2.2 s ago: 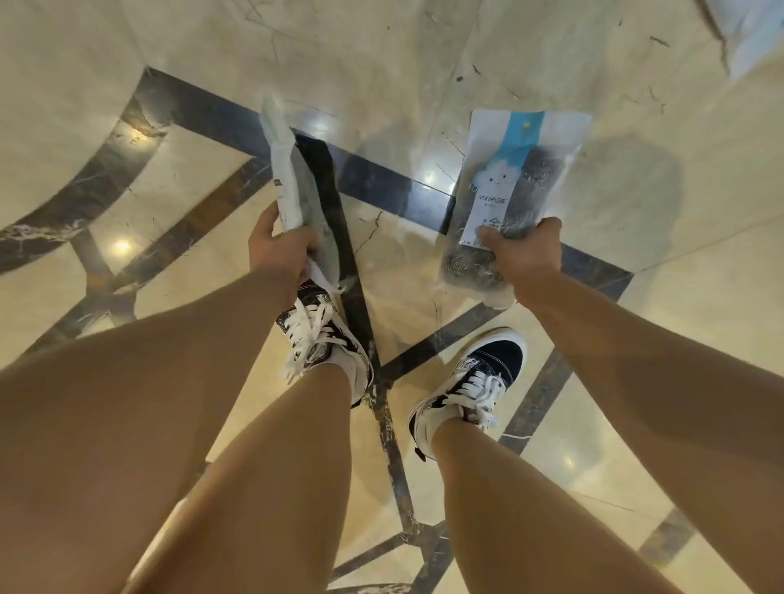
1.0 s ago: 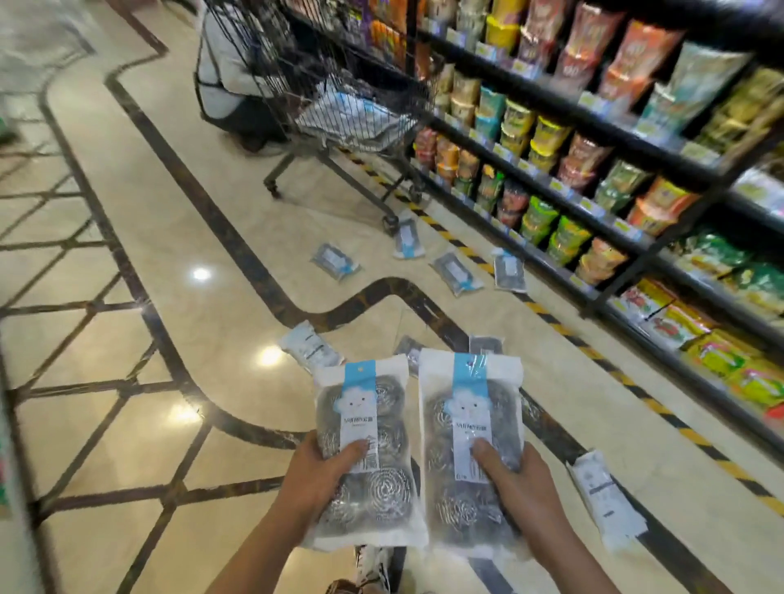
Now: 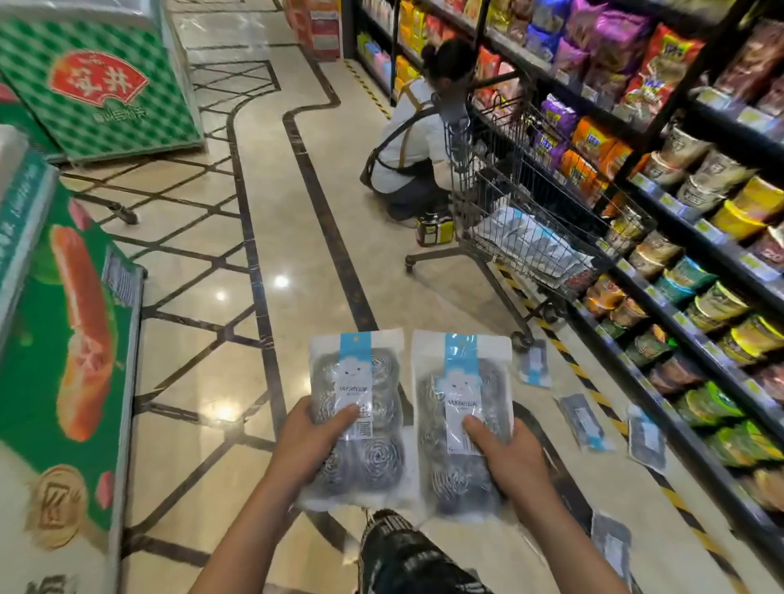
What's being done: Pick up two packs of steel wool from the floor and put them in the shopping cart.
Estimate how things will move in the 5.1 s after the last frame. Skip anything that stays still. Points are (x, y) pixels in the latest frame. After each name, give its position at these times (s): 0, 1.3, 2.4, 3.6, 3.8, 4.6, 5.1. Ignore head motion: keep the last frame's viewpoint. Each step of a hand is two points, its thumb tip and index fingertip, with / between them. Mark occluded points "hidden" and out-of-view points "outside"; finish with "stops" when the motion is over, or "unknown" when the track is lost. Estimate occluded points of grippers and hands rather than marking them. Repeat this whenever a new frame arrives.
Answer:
steel wool pack with blue label: (358, 419) (465, 199) (482, 247) (510, 249) (510, 249) (510, 249) hidden
steel wool pack with blue label: (463, 423) (513, 242) (510, 286) (536, 276) (536, 276) (536, 276) hidden
left hand: (363, 407)/(343, 404) (476, 133)/(469, 141) (502, 214)/(492, 210) (518, 136)/(529, 140) (513, 149)/(528, 157) (379, 271)/(399, 295) (445, 422)/(470, 447)
right hand: (463, 423)/(477, 421) (511, 151)/(520, 175) (527, 232)/(541, 240) (521, 148)/(534, 158) (512, 159)/(525, 179) (331, 283)/(325, 313) (386, 438)/(381, 487)

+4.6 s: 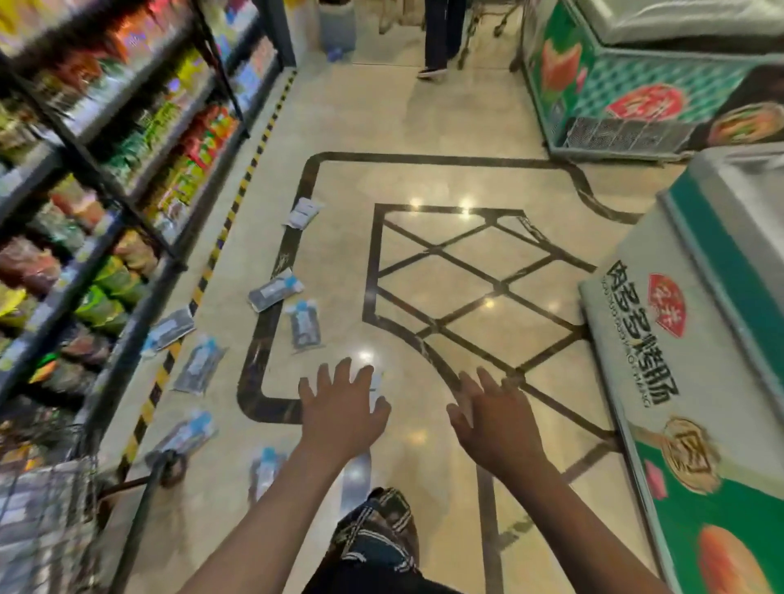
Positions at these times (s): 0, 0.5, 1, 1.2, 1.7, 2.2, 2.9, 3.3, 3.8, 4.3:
steel wool pack with blue label: (274, 290) (274, 290) (274, 290) (274, 290) (274, 290) (274, 290) (267, 287) (277, 270) (285, 275) (287, 266)
steel wool pack with blue label: (303, 213) (303, 213) (303, 213) (303, 213) (303, 213) (303, 213) (300, 211) (293, 227) (292, 228) (300, 225)
left hand: (383, 395)/(369, 365) (393, 242)/(380, 233) (374, 155)/(360, 156) (360, 132)/(346, 133) (305, 111)/(290, 119) (259, 120)/(247, 131) (289, 266)/(277, 274) (297, 251)/(286, 257) (287, 261)/(279, 275) (291, 260)/(289, 273)
right hand: (448, 406)/(461, 377) (440, 246)/(449, 237) (416, 153)/(419, 145) (397, 127)/(399, 122) (316, 86)/(314, 95) (268, 111)/(263, 112) (296, 226)/(286, 219) (298, 230)/(302, 231) (295, 228)/(292, 221) (296, 222)/(308, 219)

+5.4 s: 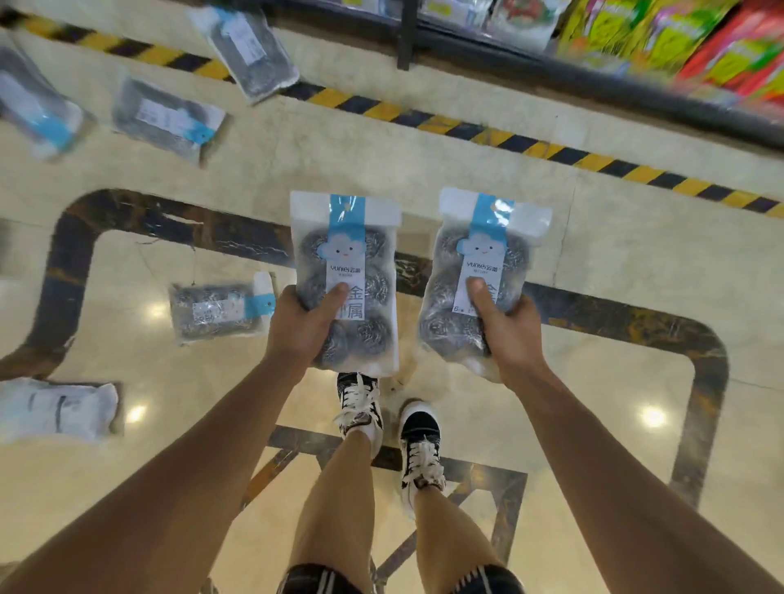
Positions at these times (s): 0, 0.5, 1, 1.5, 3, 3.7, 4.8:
steel wool pack with blue label: (345, 282) hidden hidden hidden hidden outside outside
steel wool pack with blue label: (480, 279) hidden hidden hidden hidden outside outside

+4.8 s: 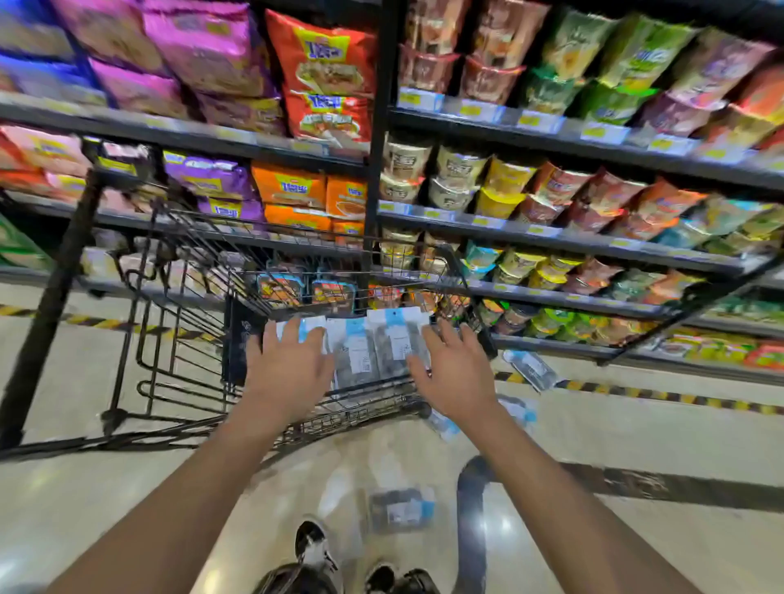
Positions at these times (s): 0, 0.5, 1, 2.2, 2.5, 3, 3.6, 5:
steel wool pack with blue label: (402, 509) (402, 509) (402, 509) (402, 509) (405, 511) (409, 527) (416, 539) outside
left hand: (329, 354)/(317, 332) (470, 489)/(463, 447) outside (434, 554)/(431, 530) (400, 528)/(398, 500) (402, 543)/(398, 513) (415, 561)/(398, 538) outside
right hand: (414, 354)/(428, 336) (548, 560)/(575, 542) outside outside outside outside outside outside

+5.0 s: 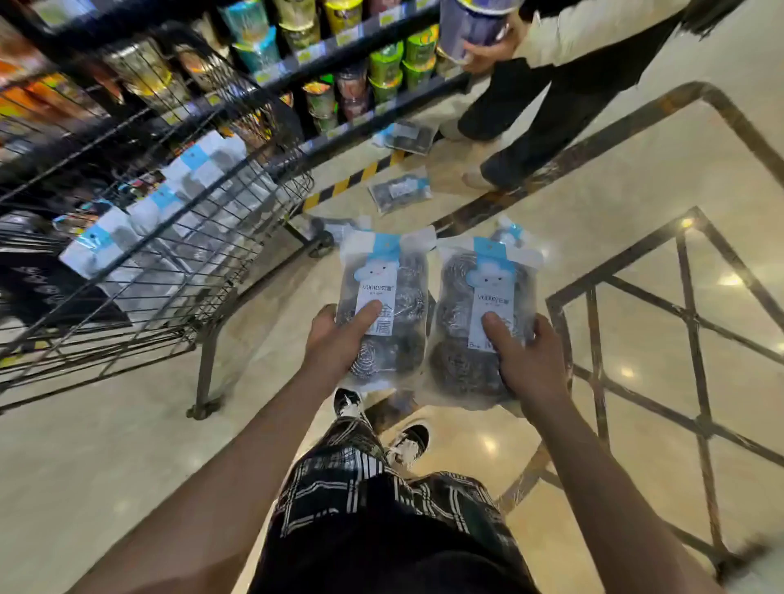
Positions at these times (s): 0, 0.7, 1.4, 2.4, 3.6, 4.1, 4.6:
steel wool pack with blue label: (381, 306) (72, 191) (96, 254) (119, 241) stops
steel wool pack with blue label: (485, 318) (193, 159) (174, 213) stops
steel wool pack with blue label: (508, 233) (508, 233) (508, 233) (508, 233) (508, 233) (508, 233) (497, 244)
left hand: (375, 303)/(362, 312) (61, 189)/(74, 215) (98, 246)/(98, 286) outside (461, 203)/(463, 168) (465, 169)/(459, 152) (417, 212)/(413, 194)
right hand: (486, 315)/(502, 317) (158, 133)/(185, 134) (162, 208)/(168, 198) (10, 101)/(69, 98) (520, 259)/(565, 254) (492, 182)/(517, 182) (464, 250)/(479, 251)

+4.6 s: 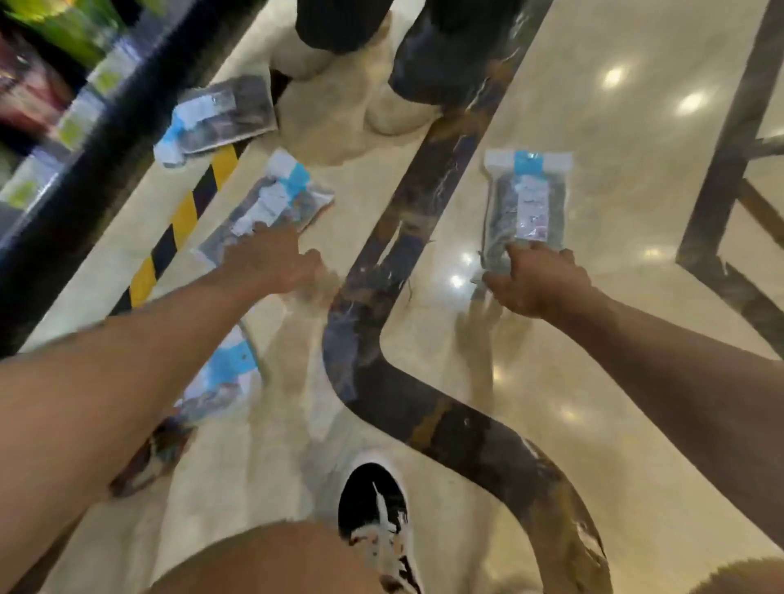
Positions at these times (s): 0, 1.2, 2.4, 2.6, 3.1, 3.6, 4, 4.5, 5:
steel wool pack with blue label: (266, 211) (334, 277) hidden hidden hidden hidden hidden hidden hidden
steel wool pack with blue label: (527, 214) (471, 276) hidden hidden hidden hidden hidden hidden hidden
left hand: (318, 251)/(287, 217) (350, 297)/(334, 295) unknown
right hand: (480, 274)/(509, 253) (456, 286)/(490, 279) unknown

